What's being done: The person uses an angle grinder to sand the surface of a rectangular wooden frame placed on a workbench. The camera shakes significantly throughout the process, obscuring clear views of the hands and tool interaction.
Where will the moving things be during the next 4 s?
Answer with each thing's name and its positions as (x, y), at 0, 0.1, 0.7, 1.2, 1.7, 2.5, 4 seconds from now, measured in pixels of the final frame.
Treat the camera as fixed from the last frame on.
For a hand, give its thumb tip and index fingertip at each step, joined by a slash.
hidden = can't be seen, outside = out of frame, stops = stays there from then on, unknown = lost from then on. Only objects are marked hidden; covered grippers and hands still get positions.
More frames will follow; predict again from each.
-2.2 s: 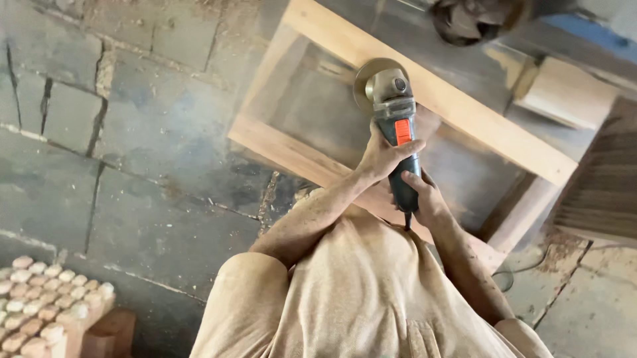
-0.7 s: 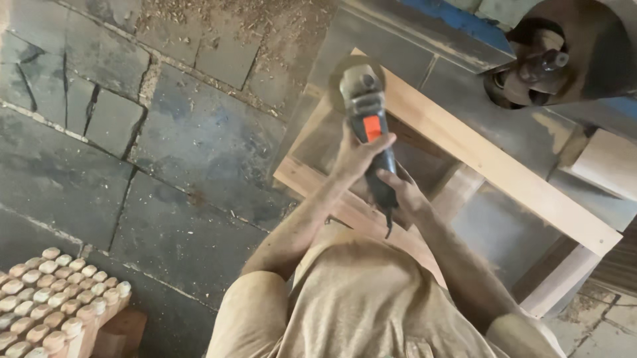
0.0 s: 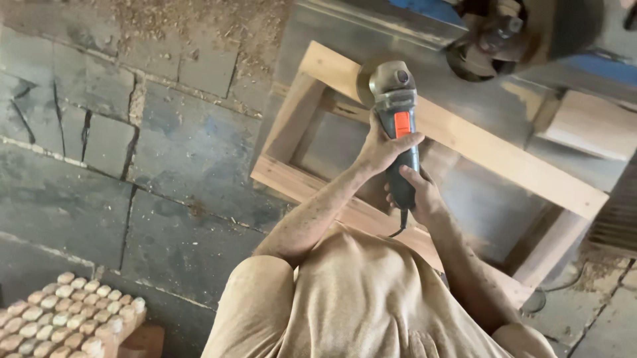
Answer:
angle grinder with orange switch: (398, 125) (415, 133) (511, 184) (584, 215) (574, 216) (479, 158) (361, 110)
left hand: (419, 135)/(390, 105) (435, 146)/(407, 113) (534, 202)/(512, 162) (607, 237)/(588, 195) (596, 240)/(581, 195) (501, 176)/(485, 138) (377, 121)/(358, 92)
right hand: (405, 167)/(395, 168) (419, 176)/(409, 172) (498, 221)/(485, 213) (563, 245)/(541, 236) (546, 245)/(524, 237) (463, 194)/(446, 192) (362, 151)/(356, 149)

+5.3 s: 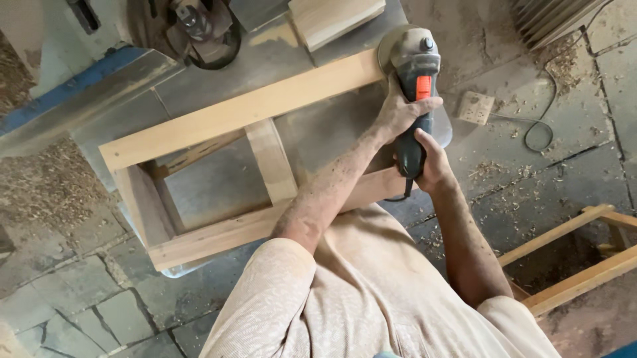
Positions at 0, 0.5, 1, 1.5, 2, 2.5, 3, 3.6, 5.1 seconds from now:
angle grinder with orange switch: (416, 93) (383, 89) (314, 109) (260, 127) (224, 138) (181, 156) (162, 172) (182, 193) (188, 186)
left hand: (438, 100)/(409, 69) (402, 95)/(371, 66) (326, 112)/(300, 88) (270, 129)/(247, 108) (231, 141)/(211, 124) (185, 155)/(171, 143) (168, 165)/(160, 160) (187, 189)/(173, 184) (175, 189)/(166, 190)
right hand: (420, 128)/(401, 137) (390, 126)/(376, 133) (331, 143)/(326, 154) (281, 156)/(280, 168) (248, 165)/(253, 176) (203, 180)/(214, 182) (183, 193)/(196, 191) (207, 213)/(217, 210) (220, 190)/(231, 190)

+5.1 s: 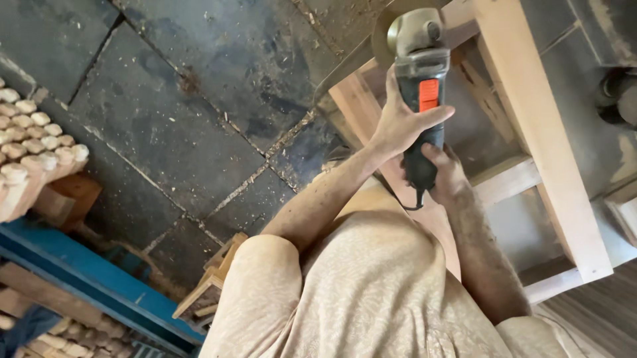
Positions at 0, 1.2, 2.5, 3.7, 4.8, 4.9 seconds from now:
angle grinder with orange switch: (422, 101) (452, 69) (504, 162) (434, 86) (378, 128) (371, 133)
left hand: (447, 113)/(405, 64) (482, 82)/(450, 35) (530, 187)/(515, 125) (457, 102)/(441, 54) (402, 137)/(383, 104) (392, 143)/(372, 108)
right hand: (427, 146)/(412, 144) (449, 124)/(434, 123) (478, 198)/(458, 190) (422, 136)/(411, 125) (383, 173)/(375, 153) (378, 180)/(370, 157)

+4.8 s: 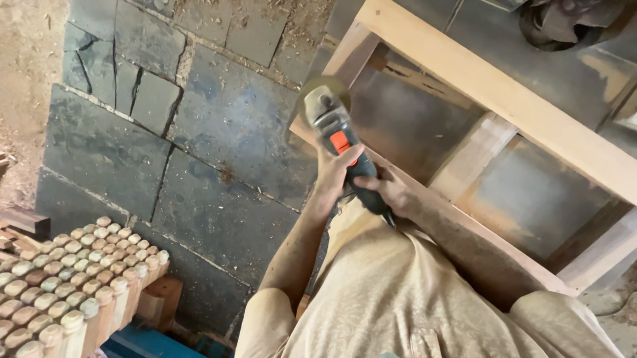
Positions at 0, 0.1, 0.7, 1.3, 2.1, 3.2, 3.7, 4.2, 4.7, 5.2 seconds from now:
angle grinder with orange switch: (341, 145) (336, 151) (408, 79) (366, 101) (307, 155) (458, 99) (469, 123) (396, 56) (382, 77) (376, 91)
left hand: (360, 146)/(339, 125) (353, 153)/(331, 131) (429, 82)/(394, 52) (384, 102)/(352, 77) (326, 155)/(300, 128) (483, 109)/(458, 64) (489, 139)/(461, 92) (416, 62)/(392, 37) (401, 81)/(380, 52) (395, 93)/(370, 65)
right hand: (358, 181)/(352, 167) (354, 187)/(347, 172) (415, 123)/(407, 126) (380, 138)/(376, 138) (333, 186)/(331, 179) (457, 144)/(446, 146) (460, 166)/(446, 165) (396, 100)/(392, 99) (387, 121)/(383, 117) (384, 132)/(381, 127)

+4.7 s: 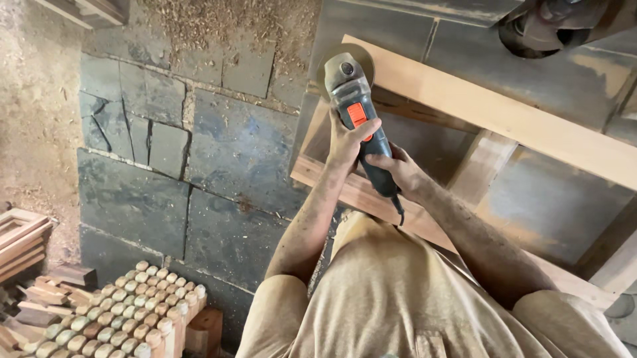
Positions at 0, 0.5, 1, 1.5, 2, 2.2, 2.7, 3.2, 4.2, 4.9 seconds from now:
angle grinder with orange switch: (358, 117) (356, 131) (356, 143) (338, 173) (363, 137) (387, 94) (356, 113) (349, 137) (380, 203) (398, 95)
left hand: (376, 123)/(352, 95) (373, 134)/(346, 107) (373, 148)/(344, 120) (356, 173)/(332, 154) (382, 143)/(355, 118) (407, 98)/(370, 70) (374, 115)/(342, 92) (366, 140)/(337, 120) (399, 204)/(362, 186) (417, 98)/(365, 70)
right hand: (370, 159)/(368, 151) (370, 169)/(369, 160) (371, 180)/(368, 170) (360, 206)/(352, 185) (379, 174)/(377, 170) (400, 136)/(395, 137) (372, 149)/(368, 149) (368, 174)/(365, 170) (407, 233)/(395, 211) (421, 134)/(411, 136)

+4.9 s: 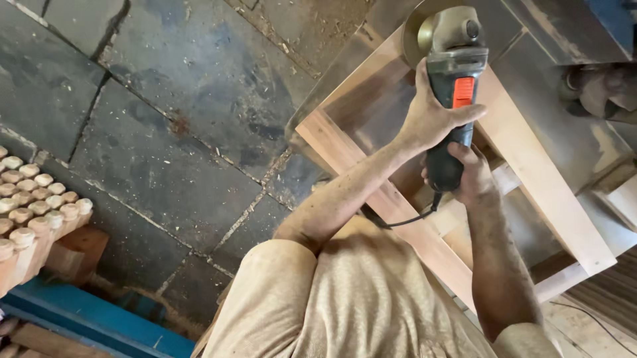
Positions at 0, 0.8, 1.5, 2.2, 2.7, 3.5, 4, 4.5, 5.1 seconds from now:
angle grinder with orange switch: (453, 96) (377, 187) (502, 193) (486, 178) (425, 149) (415, 116) (387, 124) (338, 153) (396, 107)
left hand: (483, 109)/(433, 54) (405, 196)/(364, 156) (377, 117)/(361, 73) (351, 138)/(341, 95) (399, 205)/(385, 160) (439, 136)/(424, 108) (409, 139)/(390, 116) (358, 160)/(341, 138) (418, 117)/(400, 97)
right hand: (453, 147)/(433, 143) (396, 234)/(390, 199) (482, 269)/(468, 233) (466, 251)/(455, 217) (423, 216)/(409, 185) (408, 164)/(405, 152) (388, 172)/(383, 161) (352, 196)/(349, 155) (396, 153)/(390, 148)

